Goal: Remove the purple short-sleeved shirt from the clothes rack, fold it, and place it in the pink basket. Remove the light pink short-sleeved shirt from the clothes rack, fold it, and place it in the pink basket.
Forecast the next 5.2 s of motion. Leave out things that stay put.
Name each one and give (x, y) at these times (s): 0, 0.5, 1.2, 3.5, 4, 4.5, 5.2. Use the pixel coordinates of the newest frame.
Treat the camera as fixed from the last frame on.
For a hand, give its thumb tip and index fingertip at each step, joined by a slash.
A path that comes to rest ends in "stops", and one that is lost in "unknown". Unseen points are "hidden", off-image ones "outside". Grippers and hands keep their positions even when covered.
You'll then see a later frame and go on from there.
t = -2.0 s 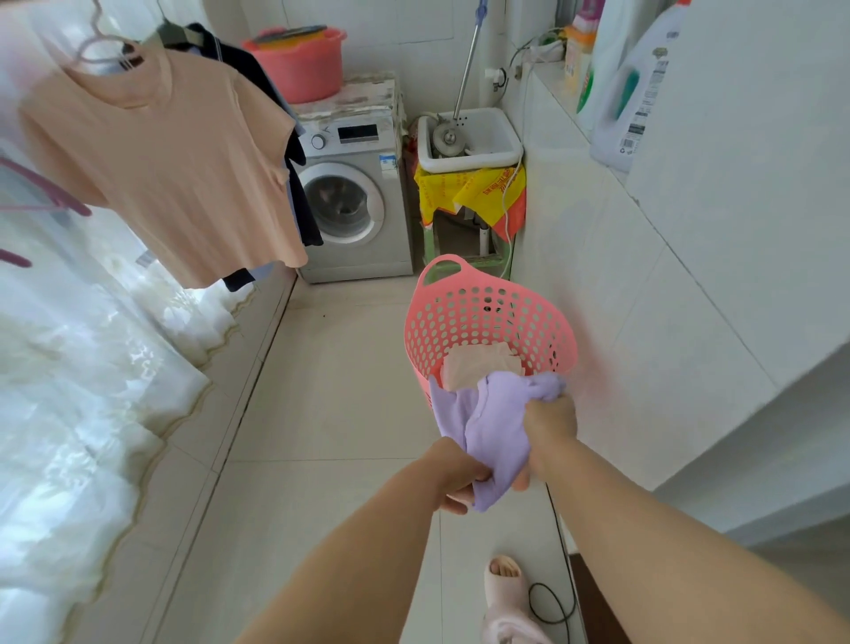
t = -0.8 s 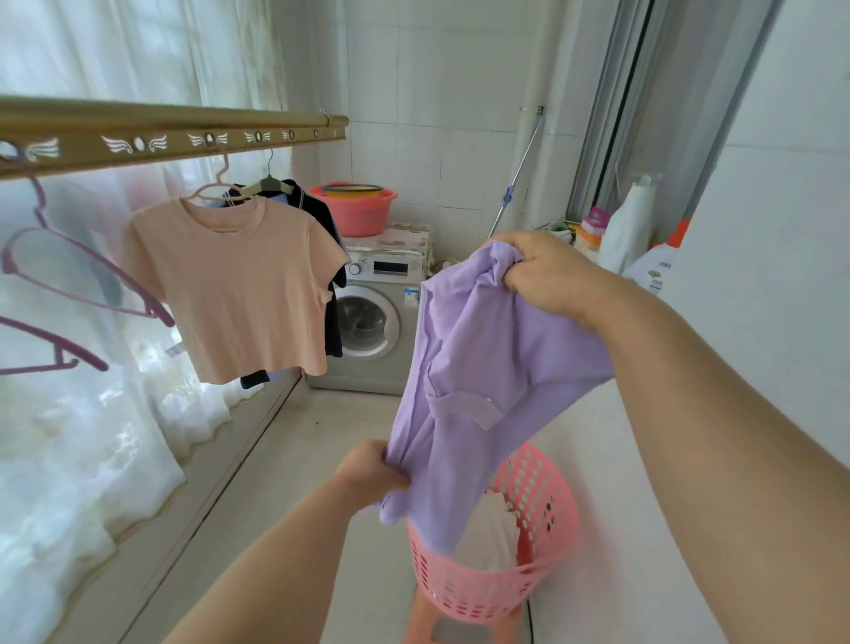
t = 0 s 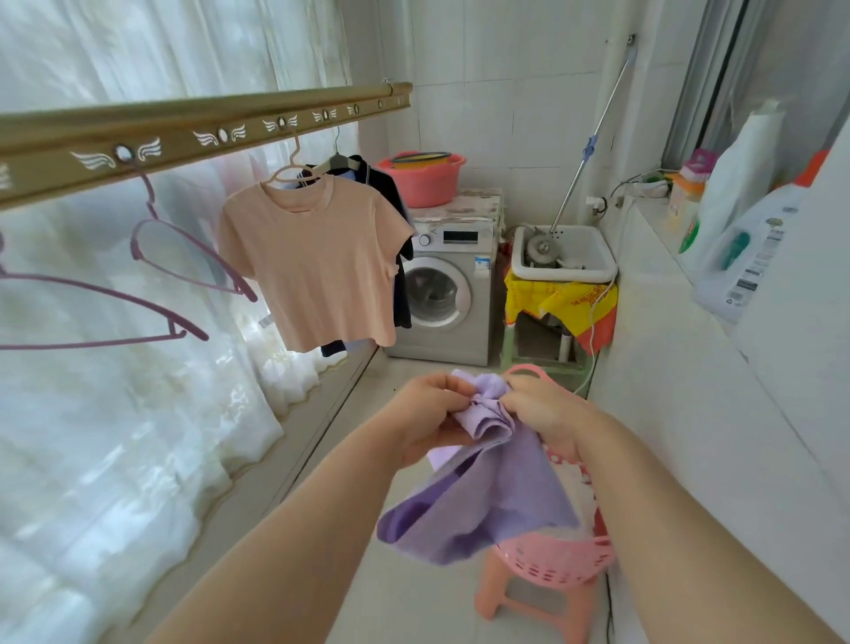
purple short-sleeved shirt: (481, 485) (486, 415) (469, 343) (553, 452) (531, 433) stops
left hand: (462, 411)/(473, 397) (458, 335)/(459, 351) (389, 298)/(390, 313) unknown
right hand: (492, 412)/(470, 413) (479, 328)/(454, 336) (478, 256)/(460, 278) (584, 497)/(583, 502) (544, 455)/(535, 453) (507, 391)/(499, 389) (410, 249)/(404, 243)

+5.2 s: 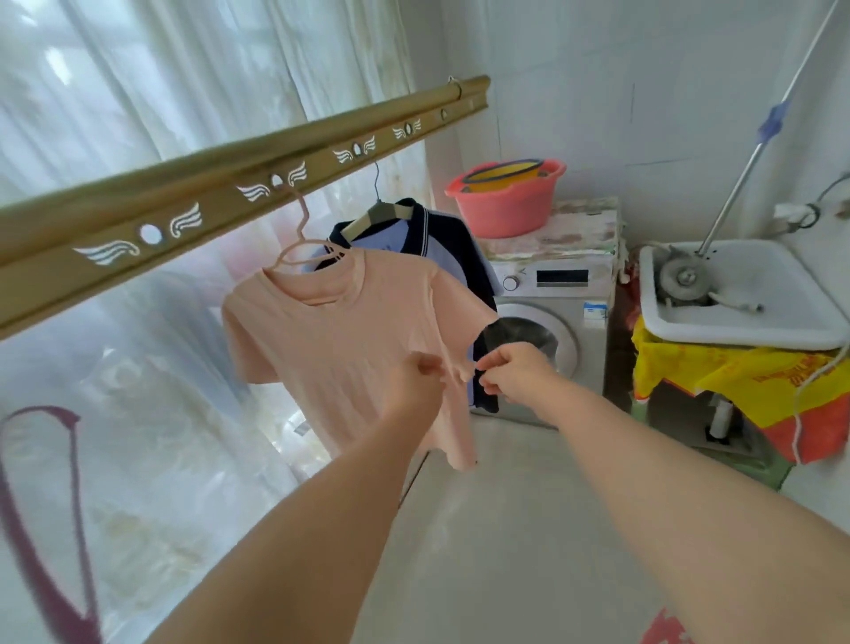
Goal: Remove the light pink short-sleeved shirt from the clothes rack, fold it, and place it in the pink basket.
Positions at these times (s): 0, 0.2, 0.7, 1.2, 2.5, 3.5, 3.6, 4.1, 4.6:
light pink short-sleeved shirt: (361, 345) (361, 345) (337, 353) (330, 335) (474, 637) (531, 575) (538, 584) outside (502, 637)
peach plastic hanger: (309, 252) (309, 252) (293, 252) (309, 224) (451, 454) (388, 400) (386, 398) (447, 437) (248, 540)
left hand: (428, 382)/(441, 365) (349, 317)/(361, 301) (278, 288)/(286, 275) (286, 276)/(296, 255) (406, 452)/(410, 465) (346, 453)/(351, 463) (350, 449)/(354, 461) (401, 424)/(417, 427) (223, 528)/(240, 517)
right hand: (487, 380)/(476, 373) (417, 285)/(408, 284) (363, 272)/(361, 272) (375, 277)/(363, 281) (571, 476)/(570, 442) (711, 484)/(684, 452) (690, 479)/(664, 448) (567, 501)/(571, 523) (442, 514)/(448, 529)

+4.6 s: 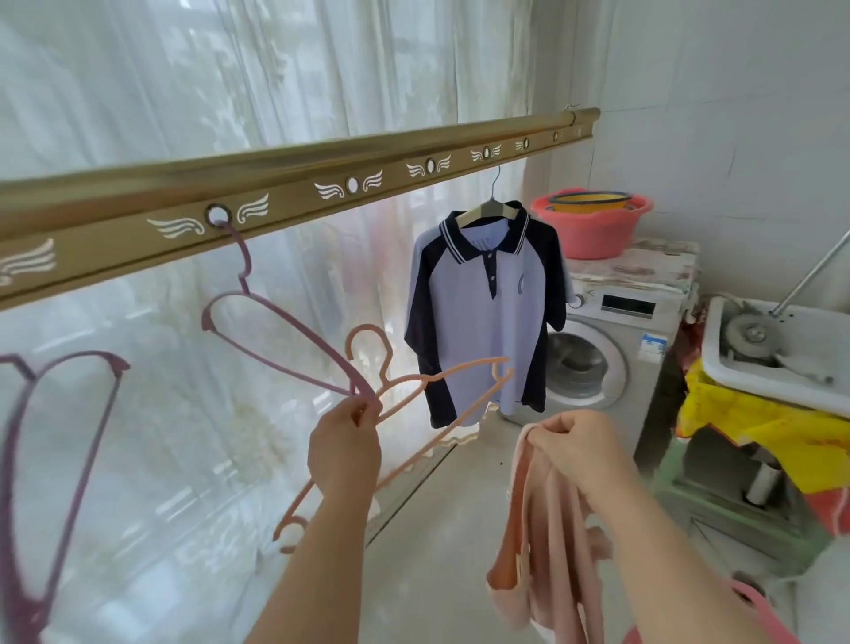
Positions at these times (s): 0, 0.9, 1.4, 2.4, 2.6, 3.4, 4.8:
light pink short-sleeved shirt: (547, 538) (506, 514) (622, 451) (660, 476) (671, 478) (719, 476) (683, 451)
peach plastic hanger: (398, 398) (369, 452) stops
left hand: (366, 398)/(373, 397) (470, 503)/(447, 516) (508, 402)/(510, 417) (676, 327)/(659, 353) (687, 320)/(674, 345) (712, 350)/(700, 306) (777, 243)/(741, 251)
right hand: (526, 428)/(529, 438) (513, 377)/(513, 387) (743, 307)/(737, 329) (700, 326)/(698, 364) (711, 304)/(685, 345) (747, 394)/(694, 367) (684, 506)/(656, 478)

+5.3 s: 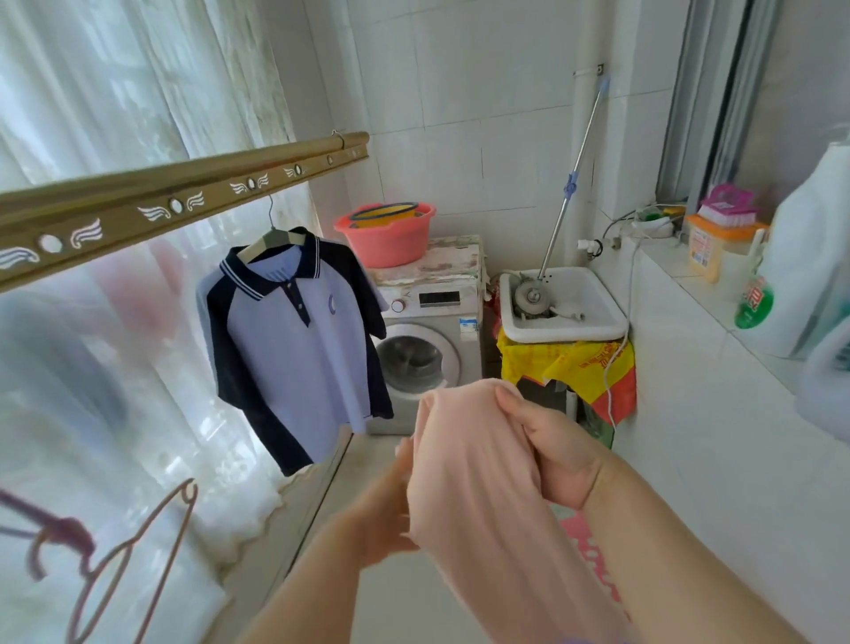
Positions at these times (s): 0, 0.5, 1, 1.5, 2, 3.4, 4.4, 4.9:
light pink short-sleeved shirt: (494, 505) (494, 513) (501, 495) (487, 496) (501, 507) (476, 423) (478, 469) (485, 485)
left hand: (425, 427)/(436, 449) (414, 417)/(433, 435) (417, 418)/(416, 414) (389, 415)/(394, 412) (429, 435)/(433, 461) (427, 313)/(465, 333) (447, 306)/(485, 325) (476, 345)/(466, 287)
right hand: (494, 386)/(464, 405) (512, 435)/(504, 437) (530, 432)/(518, 431) (534, 437)/(516, 417) (532, 453)/(496, 417) (495, 320)/(489, 348) (481, 371)/(458, 339) (468, 366)/(459, 370)

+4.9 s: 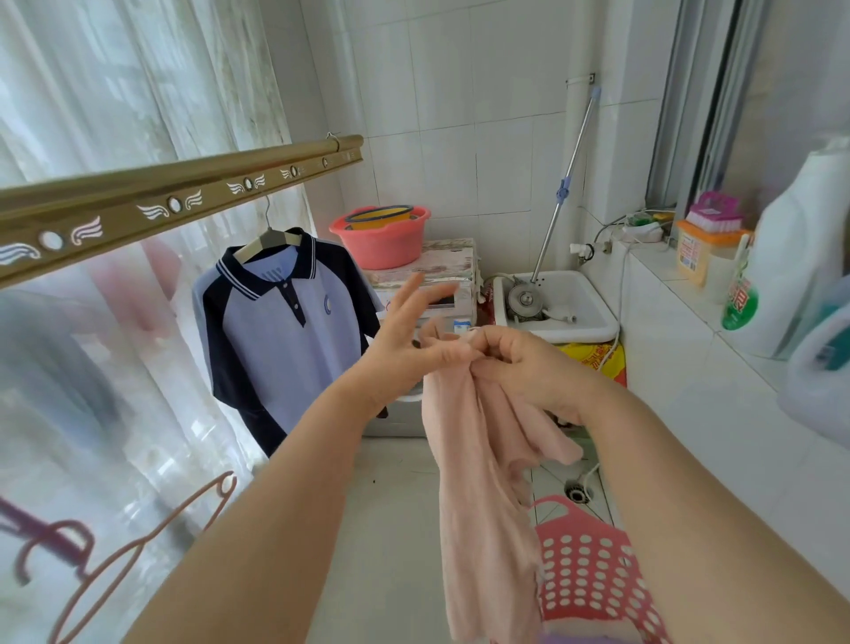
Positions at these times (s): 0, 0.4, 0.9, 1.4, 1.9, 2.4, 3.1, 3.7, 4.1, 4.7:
light pink short-sleeved shirt: (485, 478) (516, 478) (506, 462) (433, 439) (407, 381) (564, 380) outside outside outside outside
left hand: (476, 341)/(466, 285) (451, 407)/(438, 379) (439, 393)/(422, 384) (415, 324)/(430, 311) (357, 271)/(396, 273) (458, 272)/(481, 276) outside outside outside outside
right hand: (467, 363)/(458, 366) (513, 361)/(492, 367) (535, 357)/(498, 365) (492, 387)/(487, 394) (492, 385)/(512, 395) (729, 309)/(696, 278) outside outside outside outside

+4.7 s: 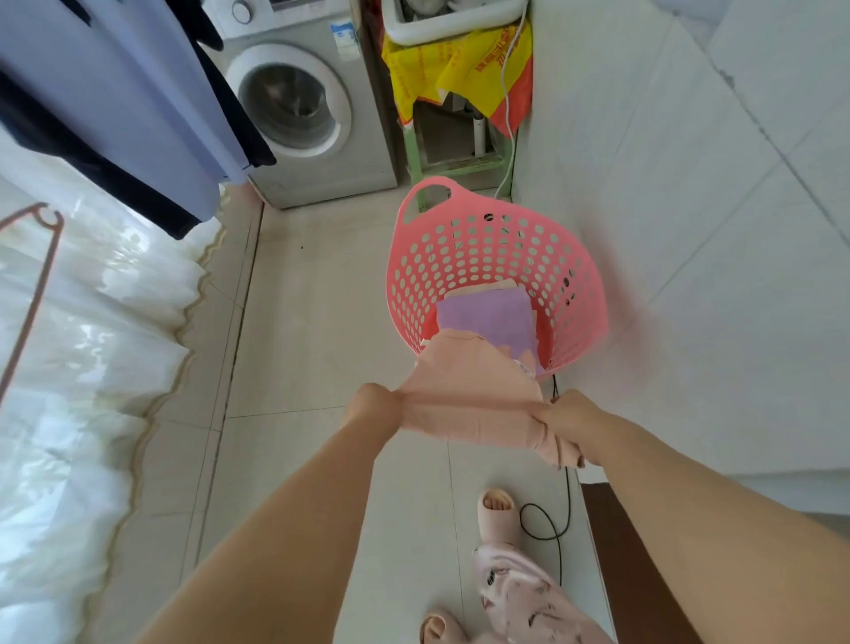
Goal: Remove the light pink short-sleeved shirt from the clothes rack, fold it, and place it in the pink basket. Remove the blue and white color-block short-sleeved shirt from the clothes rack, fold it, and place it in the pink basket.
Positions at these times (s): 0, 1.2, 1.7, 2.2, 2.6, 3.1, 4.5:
light pink short-sleeved shirt: (474, 396) (491, 304) (493, 327) (479, 336) (479, 336) hidden hidden
blue and white color-block polo shirt: (113, 93) (113, 93) (113, 93) (113, 93) (113, 93) (113, 93) (119, 55)
left hand: (392, 399)/(391, 414) (439, 296)/(429, 296) (425, 329)/(428, 329) (390, 307)/(393, 308) (313, 212)/(317, 204) (77, 22)/(77, 7) outside
right hand: (529, 408)/(532, 410) (538, 295)/(542, 297) (530, 330)/(526, 337) (471, 301)/(468, 304) (373, 197)/(364, 206) (176, 28)/(157, 25) outside

